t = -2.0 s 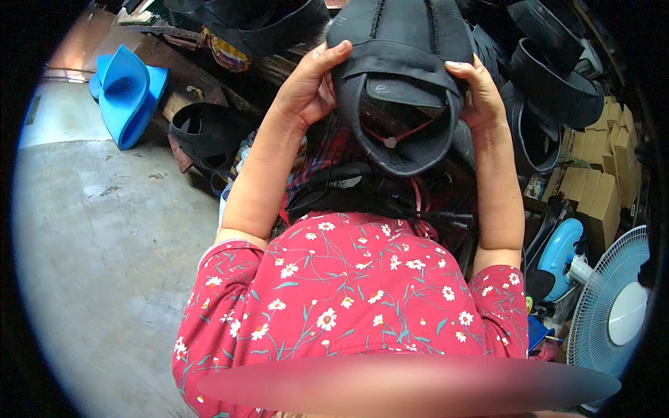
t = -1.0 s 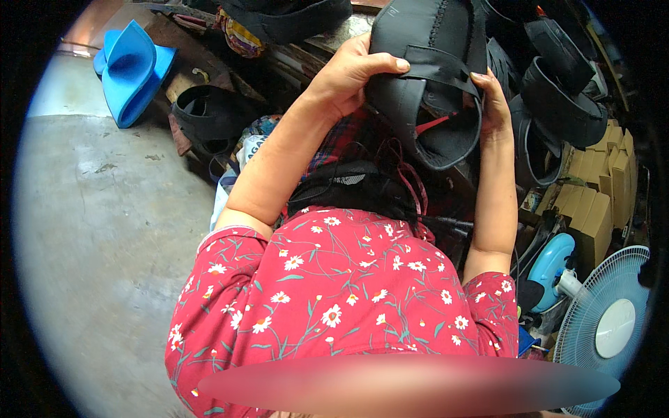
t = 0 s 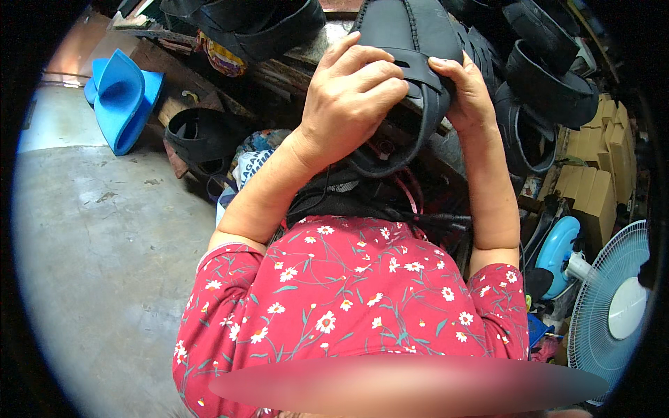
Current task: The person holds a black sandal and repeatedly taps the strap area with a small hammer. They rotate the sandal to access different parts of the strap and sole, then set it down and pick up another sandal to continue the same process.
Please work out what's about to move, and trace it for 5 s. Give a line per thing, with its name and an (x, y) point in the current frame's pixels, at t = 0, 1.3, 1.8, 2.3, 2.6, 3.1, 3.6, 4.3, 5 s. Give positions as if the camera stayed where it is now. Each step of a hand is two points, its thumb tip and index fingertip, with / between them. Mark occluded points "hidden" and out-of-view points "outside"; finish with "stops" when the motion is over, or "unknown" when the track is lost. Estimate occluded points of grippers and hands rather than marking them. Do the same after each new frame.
black loafer-style shoe upper with strap: (410, 68) (374, 49) (394, 54) (395, 74) (397, 80) (396, 76) (409, 69) (409, 75) (407, 74)
left hand: (394, 95)/(403, 85) (332, 44)/(349, 19) (340, 53)/(355, 29) (351, 67)/(357, 48) (344, 63)/(359, 49) (342, 57)/(364, 45) (356, 47)/(379, 40) (365, 58)/(376, 41) (362, 62)/(335, 38)
right hand: (433, 61)/(428, 47) (445, 46)/(412, 42) (458, 61)/(441, 37) (446, 74)/(443, 56) (450, 73)/(446, 56) (448, 69)/(440, 46) (460, 74)/(449, 63) (462, 72)/(446, 61) (457, 73)/(447, 62)

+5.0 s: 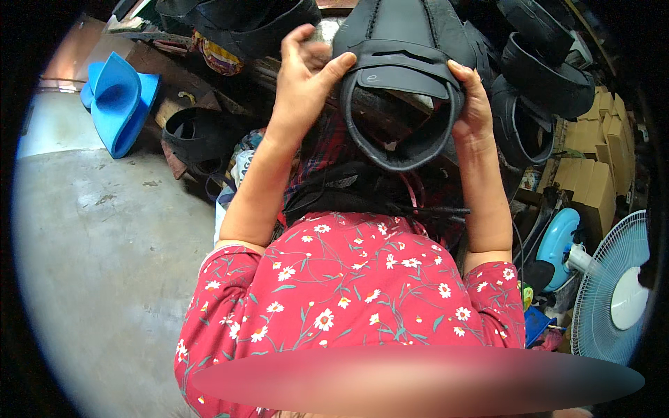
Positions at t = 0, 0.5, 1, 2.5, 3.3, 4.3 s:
black loafer-style shoe upper with strap: (402, 68) (416, 71) (405, 84) (393, 76) (404, 76) (420, 71)
left hand: (357, 56)/(331, 33) (408, 106)/(413, 93) (352, 68)/(370, 65) (339, 66)/(359, 54) (353, 67)/(328, 36) (334, 71)/(337, 66)
right hand: (452, 65)/(443, 55) (441, 74)/(442, 51) (462, 81)/(456, 62) (442, 83)/(434, 58) (445, 84)/(434, 50) (479, 74)/(464, 66)

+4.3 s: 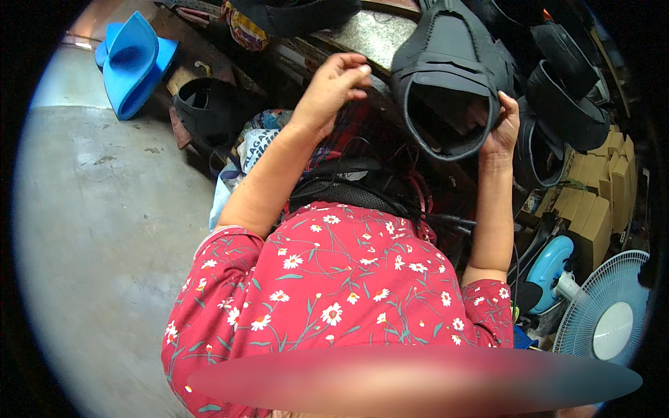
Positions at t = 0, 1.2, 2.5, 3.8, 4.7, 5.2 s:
black loafer-style shoe upper with strap: (447, 78) (445, 73) (437, 72) (417, 76) (411, 68) (405, 48)
left hand: (365, 63)/(367, 58) (430, 43)/(442, 43) (428, 66)/(435, 54) (421, 78)/(422, 77) (408, 75)/(418, 67) (410, 79)/(415, 72)
right hand: (503, 92)/(491, 83) (472, 65)/(472, 43) (452, 92)/(466, 54) (431, 110)/(434, 99) (433, 111)/(434, 97) (425, 109)/(434, 99)

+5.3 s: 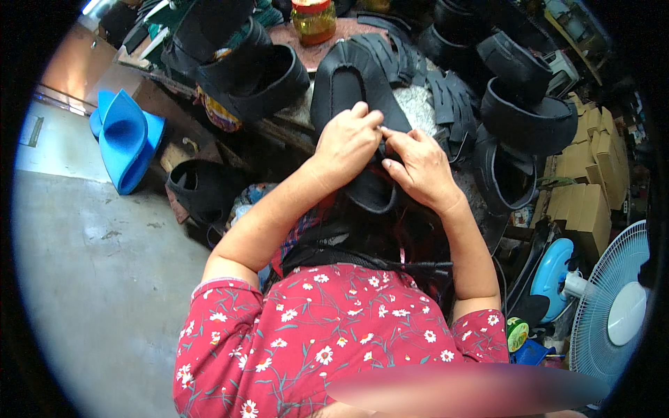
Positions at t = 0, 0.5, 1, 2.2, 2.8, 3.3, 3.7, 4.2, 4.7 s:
black loafer-style shoe upper with strap: (358, 110) (367, 110) (371, 110) (365, 125) (358, 107) (358, 107) (358, 107) (358, 107) (376, 120)
claw hammer with wooden handle: hidden hidden hidden hidden hidden hidden (511, 197) (514, 236) (472, 166)
black shoe upper: (506, 175) (506, 175) (506, 175) (506, 175) (512, 172) (525, 150) (525, 151) (493, 176) (502, 182)
left hand: (371, 141)/(372, 135) (380, 144)/(377, 144) (379, 142)/(377, 141) (390, 144)/(370, 135) (493, 209)/(510, 180) (508, 147)/(506, 130) (506, 142)/(507, 129) (509, 181)/(518, 142) (401, 155)/(387, 135)
right hand: (386, 164)/(393, 149) (409, 136)/(408, 132) (399, 112)/(402, 106) (546, 174)/(545, 162) (537, 197)/(532, 179) (504, 171)/(517, 165) (505, 218)/(521, 209) (509, 270)/(505, 238) (471, 192)/(482, 167)

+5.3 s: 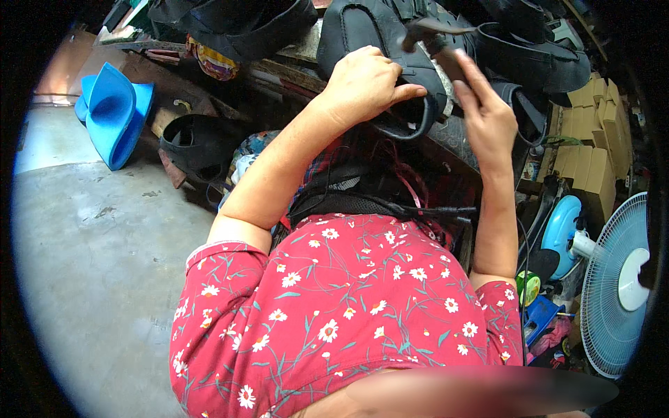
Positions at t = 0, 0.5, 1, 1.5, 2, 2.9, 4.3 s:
black loafer-style shoe upper with strap: (382, 57) (382, 56) (377, 54) (380, 56) (385, 59) (412, 75) (399, 91)
claw hammer with wooden handle: (447, 60) (466, 73) (433, 66) (468, 65) (458, 54) hidden hidden
left hand: (419, 94)/(387, 79) (417, 93)/(387, 81) (419, 95)/(385, 80) (418, 95)/(386, 80) (391, 76)/(387, 55) (387, 89)/(409, 73) (355, 54)/(365, 42)
right hand: (454, 85)/(459, 58) (467, 101)/(477, 72) (447, 87)/(447, 62) (462, 94)/(469, 62) (465, 80)/(466, 48) (459, 63)/(443, 54) (453, 92)/(448, 68)

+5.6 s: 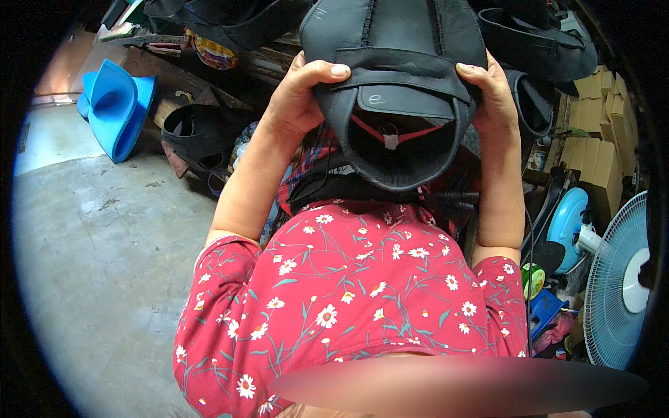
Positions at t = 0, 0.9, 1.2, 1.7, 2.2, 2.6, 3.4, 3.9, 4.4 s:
black loafer-style shoe upper with strap: (395, 82) (413, 76) (414, 77) (401, 85) (393, 68) (391, 65) (397, 53) (368, 50) (330, 50)
left hand: (339, 71)/(359, 46) (403, 111)/(416, 100) (402, 114)/(407, 100) (337, 72)/(367, 45) (341, 55)/(362, 44) (344, 50)/(364, 34) (339, 35)/(359, 32) (330, 51)/(334, 15) (263, 53)/outside
right hand: (459, 68)/(450, 43) (445, 74)/(437, 51) (452, 76)/(445, 57) (464, 66)/(457, 45) (451, 63)/(440, 35) (447, 57)/(439, 29) (448, 54)/(440, 32) (442, 46)/(439, 26) (458, 58)/(463, 38)

